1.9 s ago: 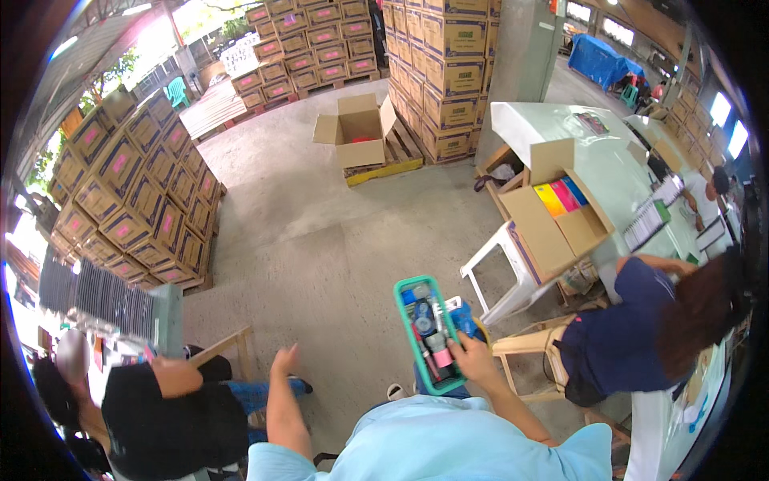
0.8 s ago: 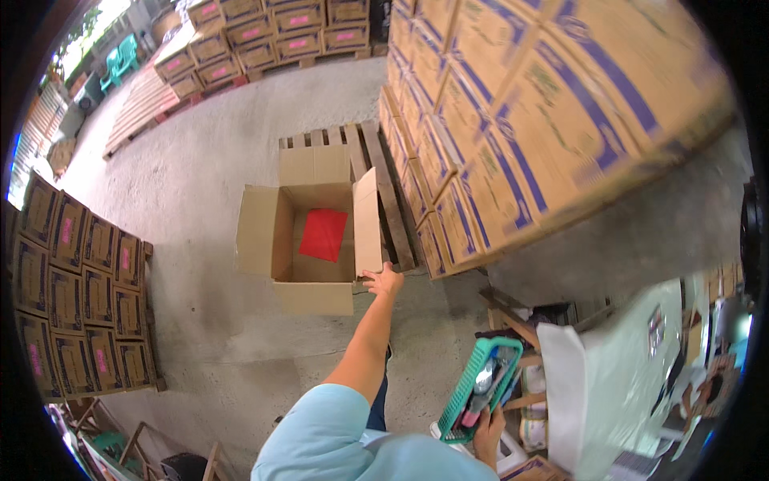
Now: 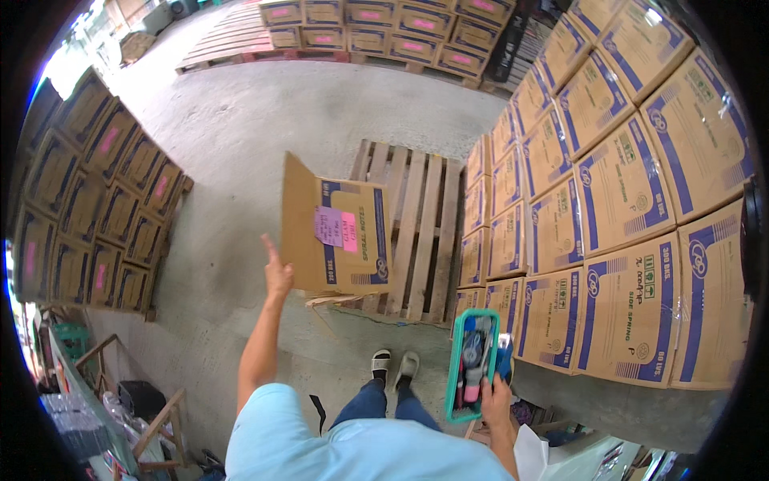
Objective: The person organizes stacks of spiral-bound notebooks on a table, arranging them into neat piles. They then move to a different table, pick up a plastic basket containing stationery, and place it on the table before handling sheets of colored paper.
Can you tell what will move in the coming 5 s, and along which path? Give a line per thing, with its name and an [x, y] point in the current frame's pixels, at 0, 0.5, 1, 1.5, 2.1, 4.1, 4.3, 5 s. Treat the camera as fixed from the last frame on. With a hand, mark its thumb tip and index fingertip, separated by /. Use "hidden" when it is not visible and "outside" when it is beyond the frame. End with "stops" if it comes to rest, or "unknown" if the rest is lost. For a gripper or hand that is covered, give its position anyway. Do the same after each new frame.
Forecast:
green plastic stationery basket: [472, 364] [442, 231] [298, 232] [292, 226] [239, 220] [82, 243] [74, 252] [77, 295]
blue tape dispenser with yellowish roll: [505, 357] [464, 219] [307, 217] [298, 210] [236, 197] hidden hidden [62, 284]
open cardboard box with pink and purple labels: [338, 237] [259, 273] [209, 304] [239, 292] [192, 315] hidden hidden [75, 386]
left hand: [294, 266]/[290, 246] [216, 356]/[203, 343] [213, 337]/[199, 333] [217, 290]/[207, 290] [168, 313]/[159, 314] unknown
right hand: [485, 382]/[487, 382] [463, 245]/[464, 233] [314, 226]/[311, 225] [301, 217]/[301, 218] [249, 203]/[251, 204] [81, 236]/[83, 238] [72, 246]/[75, 247] [72, 285]/[74, 281]

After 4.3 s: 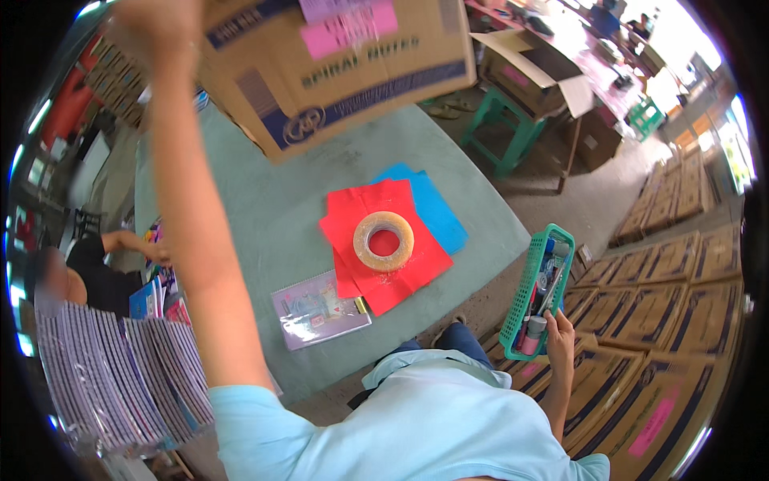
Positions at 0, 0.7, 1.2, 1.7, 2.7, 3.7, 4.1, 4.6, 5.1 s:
green plastic stationery basket: [538, 292] [476, 223] [455, 230] [456, 235] [449, 230] [444, 245] stops
blue tape dispenser with yellowish roll: hidden [507, 209] [492, 217] [494, 220] [489, 220] [480, 227] stops
open cardboard box with pink and purple labels: [336, 60] [321, 113] stops
roll of clear packing tape: [383, 240] [383, 240] [368, 237] [248, 232] [256, 242] stops
bunch of red paper sheets: [382, 249] [382, 249] [382, 249] [382, 249] [385, 225] [308, 250] [308, 226] [335, 246] [367, 259]
blue paper sheet: [430, 209] [430, 209] [430, 209] [430, 209] [430, 209] [346, 224] [358, 191] [372, 220] [359, 211]
left hand: outside [381, 258]/[359, 244] [383, 264]/[375, 256] [271, 256]/[257, 236] [366, 243]/[344, 240] [293, 264]/[276, 261] [288, 250]/[275, 246] [310, 261]/[317, 255] [336, 235]/[323, 219]
right hand: [546, 312]/[542, 307] [496, 226]/[501, 229] [472, 234]/[475, 230] [478, 239]/[481, 232] [471, 239]/[467, 210] [358, 224]/[347, 194] [366, 196]/[366, 199] [400, 246]/[396, 238] [389, 207]/[385, 178]

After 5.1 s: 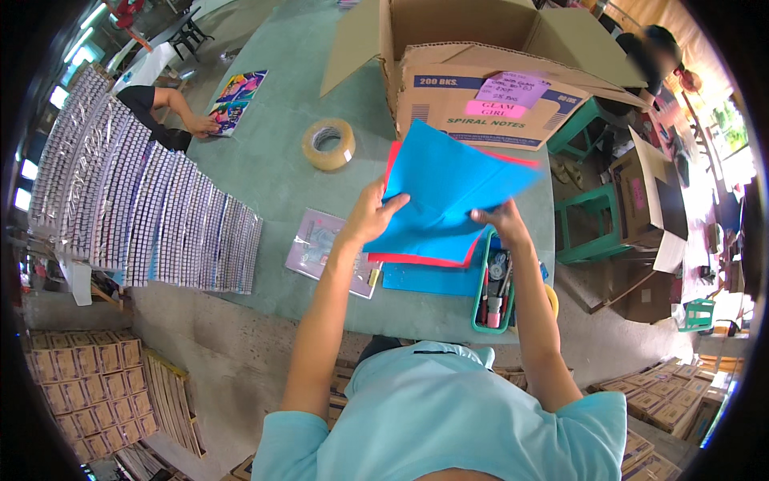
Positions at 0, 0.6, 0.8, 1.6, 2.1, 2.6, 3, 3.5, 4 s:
open cardboard box with pink and purple labels: [478, 75] [478, 75] [478, 75] [478, 75] [478, 75] [478, 75] [478, 75] [478, 75] [476, 55]
bunch of red paper sheets: [421, 256] [533, 231] [531, 249] [373, 196] [383, 209] [282, 198] [400, 286] stops
blue paper sheet: [447, 192] [520, 180] [486, 217] [452, 151] [452, 189] [329, 214] [326, 226] stops
blue paper sheet: [430, 275] [436, 241] [435, 255] [339, 162] hidden hidden hidden hidden hidden
purple spiral notebook with clip: [327, 251] [327, 251] [327, 251] [327, 251] [327, 251] [292, 274] [310, 273] stops
left hand: [406, 197]/[405, 172] [409, 216]/[394, 208] [414, 217]/[403, 205] [395, 191]/[370, 149] [327, 239]/[325, 218] [276, 271]/[252, 246] [329, 177]/[303, 140] [405, 85]/[353, 26] [400, 53]/[416, 41]
right hand: [475, 209]/[491, 179] [563, 178]/[562, 167] [527, 199]/[520, 186] [492, 165]/[497, 150] [487, 200]/[486, 195] [341, 254]/[348, 253] [563, 155]/[575, 135] [544, 56]/[604, 51] [524, 75]/[561, 74]

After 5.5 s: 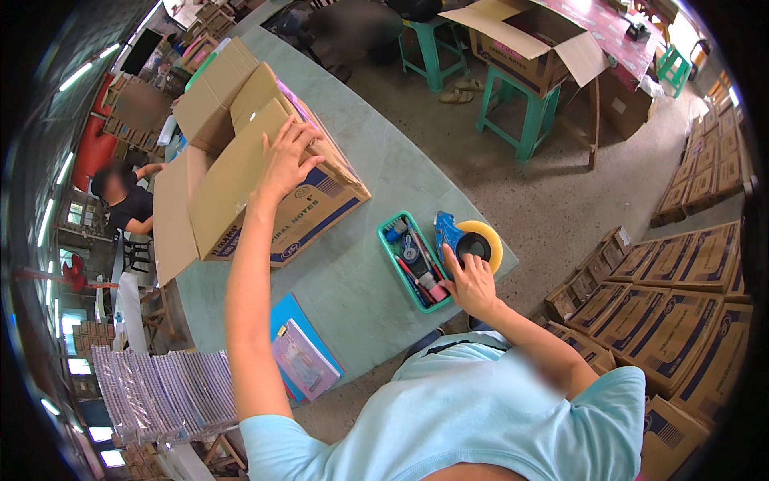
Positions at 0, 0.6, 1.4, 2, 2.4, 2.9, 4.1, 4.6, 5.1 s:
green plastic stationery basket: [415, 261] [397, 272] [319, 298] stops
blue tape dispenser with yellowish roll: [470, 243] [476, 231] [442, 238] [481, 187] [444, 202] [410, 216] [419, 224] stops
strip of clear tape: hidden hidden hidden [407, 181] [378, 206] [295, 205] [330, 180] [330, 178] [341, 156]
left hand: [318, 160]/[318, 136] [381, 283]/[376, 280] [375, 208]/[402, 220] [369, 179]/[369, 186] [351, 208]/[353, 210] [267, 186]/[260, 178] [311, 205]/[299, 208] [308, 203]/[306, 209] [318, 172]/[275, 177]
right hand: [444, 286]/[450, 245] [466, 256]/[455, 222] [470, 270]/[439, 229] [511, 202]/[483, 176] [454, 220]/[440, 216] [436, 248]/[411, 246] [351, 154]/[352, 147] [351, 151]/[354, 142] [352, 143]/[356, 132]

